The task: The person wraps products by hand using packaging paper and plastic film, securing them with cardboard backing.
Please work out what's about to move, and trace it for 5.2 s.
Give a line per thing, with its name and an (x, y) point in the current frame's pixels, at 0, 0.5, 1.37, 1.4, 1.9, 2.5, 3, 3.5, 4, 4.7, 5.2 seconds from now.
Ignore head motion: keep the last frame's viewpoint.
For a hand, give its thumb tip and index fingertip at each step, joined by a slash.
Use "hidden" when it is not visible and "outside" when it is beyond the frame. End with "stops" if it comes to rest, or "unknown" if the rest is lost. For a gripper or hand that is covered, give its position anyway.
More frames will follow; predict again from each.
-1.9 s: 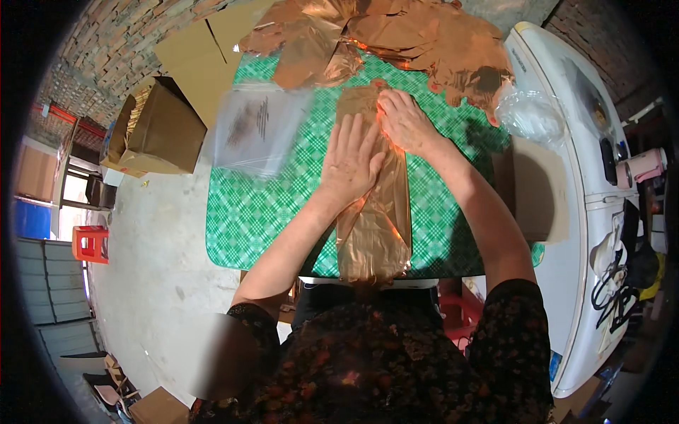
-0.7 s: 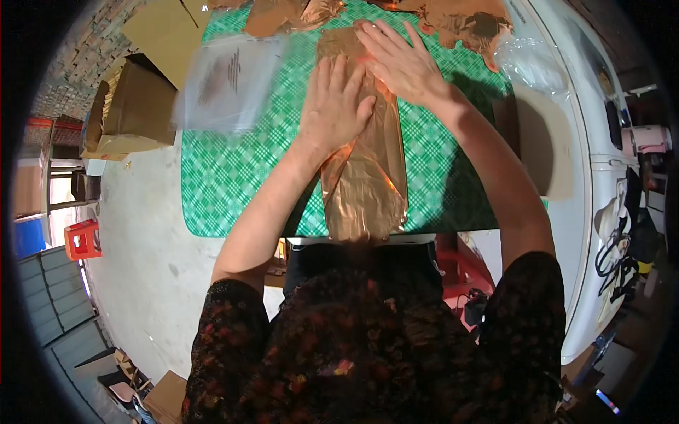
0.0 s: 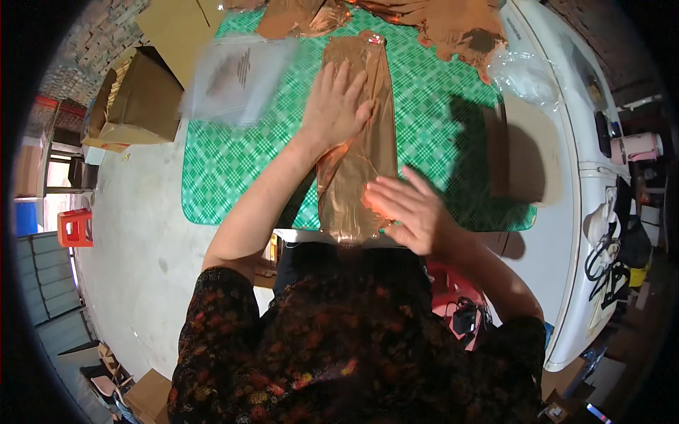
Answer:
cardboard backing card: (533, 151) (533, 151) (533, 151) (533, 151) (521, 157) (519, 159) (523, 162) stops
right hand: (385, 225)/(370, 187) (365, 80)/(364, 55) (497, 162)/(516, 159) (498, 164)/(514, 161) (545, 160)/(550, 164) (547, 162)/(552, 164) (548, 186)/(555, 191) (552, 187)/(554, 189) (549, 183)/(551, 195) (550, 191)/(553, 194) (551, 188)/(554, 189)

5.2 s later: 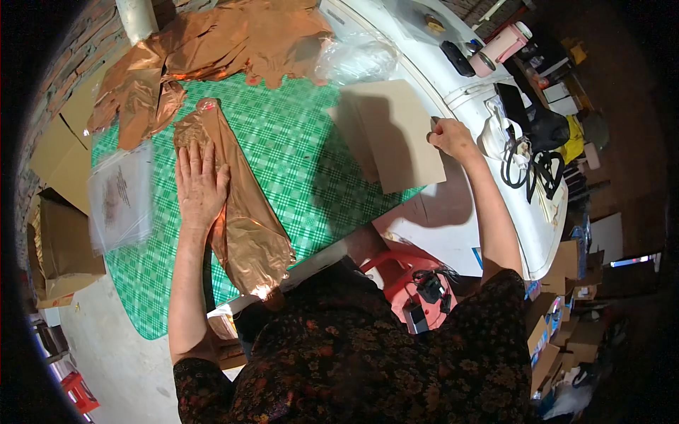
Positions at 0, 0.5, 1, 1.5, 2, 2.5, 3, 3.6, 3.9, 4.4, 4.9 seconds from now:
cardboard backing card: (396, 134) (398, 135) (391, 111) (223, 90) (210, 98) (207, 96) (203, 138) (208, 154) stops
right hand: (431, 136)/(436, 135) (435, 127)/(441, 126) (428, 78)/(428, 78) (235, 44)/(238, 43) (210, 57)/(210, 57) (198, 57)/(200, 58) (194, 99)/(196, 99) (202, 116)/(200, 115) (208, 112)/(205, 109) (231, 166)/(224, 135) (227, 165)/(221, 134)

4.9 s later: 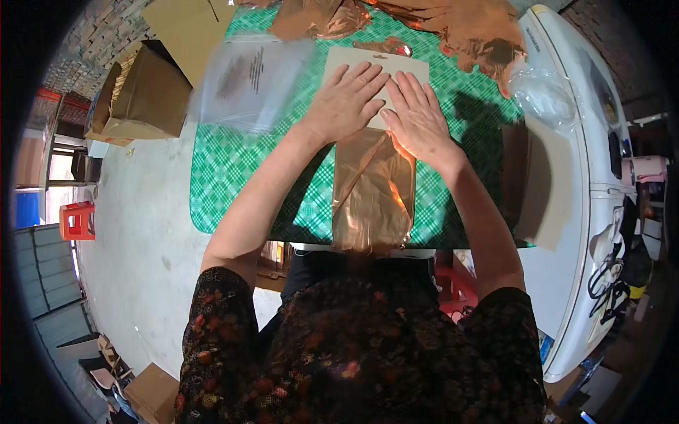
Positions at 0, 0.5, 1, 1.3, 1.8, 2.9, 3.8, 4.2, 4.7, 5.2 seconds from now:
copper foil balloon: (373, 159) (373, 159) (354, 165) (363, 152) (371, 167) (374, 172) (382, 92) (381, 94) (387, 91) (381, 91)
right hand: (385, 111)/(393, 79) (391, 138)/(394, 99) (373, 216)/(358, 172) (350, 224)/(336, 177) (396, 244)/(380, 217) (389, 246)/(373, 225) (393, 40)/(398, 56) (413, 66)/(413, 85) (405, 108)/(404, 104) (403, 108)/(409, 110)

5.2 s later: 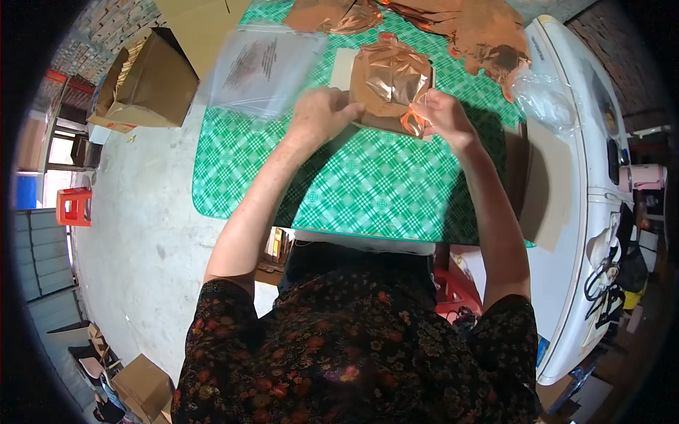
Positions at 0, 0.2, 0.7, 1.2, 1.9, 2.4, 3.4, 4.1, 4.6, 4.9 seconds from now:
left hand: (361, 108)/(349, 104) (365, 109)/(347, 106) (355, 119)/(342, 111) (352, 114)/(344, 110) (354, 115)/(341, 114) (351, 111)/(342, 114) (346, 113)/(338, 113) (342, 114)/(338, 108) (377, 136)/(377, 96) (380, 139)/(373, 95)
right hand: (410, 105)/(415, 108) (412, 103)/(416, 107) (412, 99)/(418, 108) (414, 131)/(424, 131) (417, 127)/(427, 131) (416, 125)/(425, 125) (414, 121)/(423, 117) stops

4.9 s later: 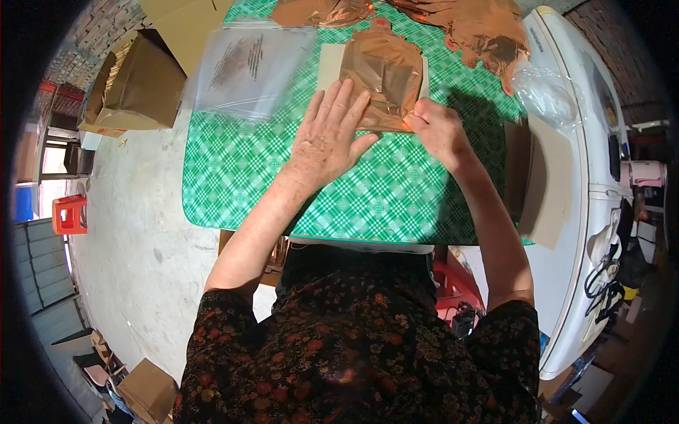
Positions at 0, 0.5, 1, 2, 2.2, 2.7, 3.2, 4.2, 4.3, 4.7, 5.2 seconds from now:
left hand: (375, 137)/(366, 92) (373, 134)/(367, 91) (372, 133)/(368, 92) (399, 134)/(394, 93) (393, 132)/(392, 96) (394, 135)/(387, 103) (398, 134)/(396, 98) stops
right hand: (408, 117)/(420, 116) (413, 132)/(421, 134) (413, 125)/(422, 127) (406, 120)/(419, 106) (388, 133)/(396, 92) (364, 92)/(348, 68) (371, 47)/(369, 18) (375, 45)/(377, 42) (374, 43)/(380, 42) (385, 38)/(419, 58) (382, 39)/(391, 50)

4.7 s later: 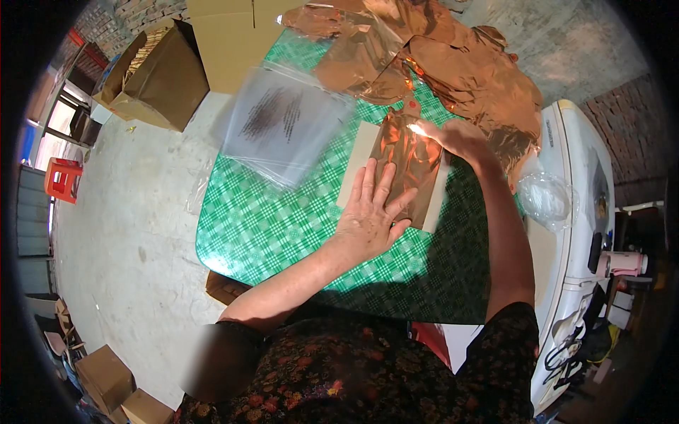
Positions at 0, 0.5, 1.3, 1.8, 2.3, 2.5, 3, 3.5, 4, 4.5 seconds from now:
copper foil balloon: (407, 170) (411, 167) (409, 165) (410, 163) (405, 191) (401, 215) (397, 234) (381, 270) (374, 271) (374, 267)
cardboard backing card: (393, 177) (398, 177) (397, 176) (397, 177) (400, 204) (397, 234) (388, 260) (384, 267) (378, 260) (379, 259)
left hand: (408, 223)/(414, 188) (411, 224)/(417, 188) (410, 224)/(417, 187) (413, 220)/(412, 172) (408, 167)/(394, 87) (415, 197)/(413, 146) (412, 213)/(407, 185) (363, 285)/(386, 278) (355, 300)/(380, 266) (392, 232)/(416, 209)
right hand: (420, 125)/(444, 149) (416, 125)/(420, 134) (413, 124)/(415, 115) (422, 125)/(425, 124) (433, 139)/(444, 132) (435, 164)/(442, 152) (430, 203)/(437, 185) (405, 284)/(408, 286) (391, 301)/(390, 296) (392, 300)/(388, 294)

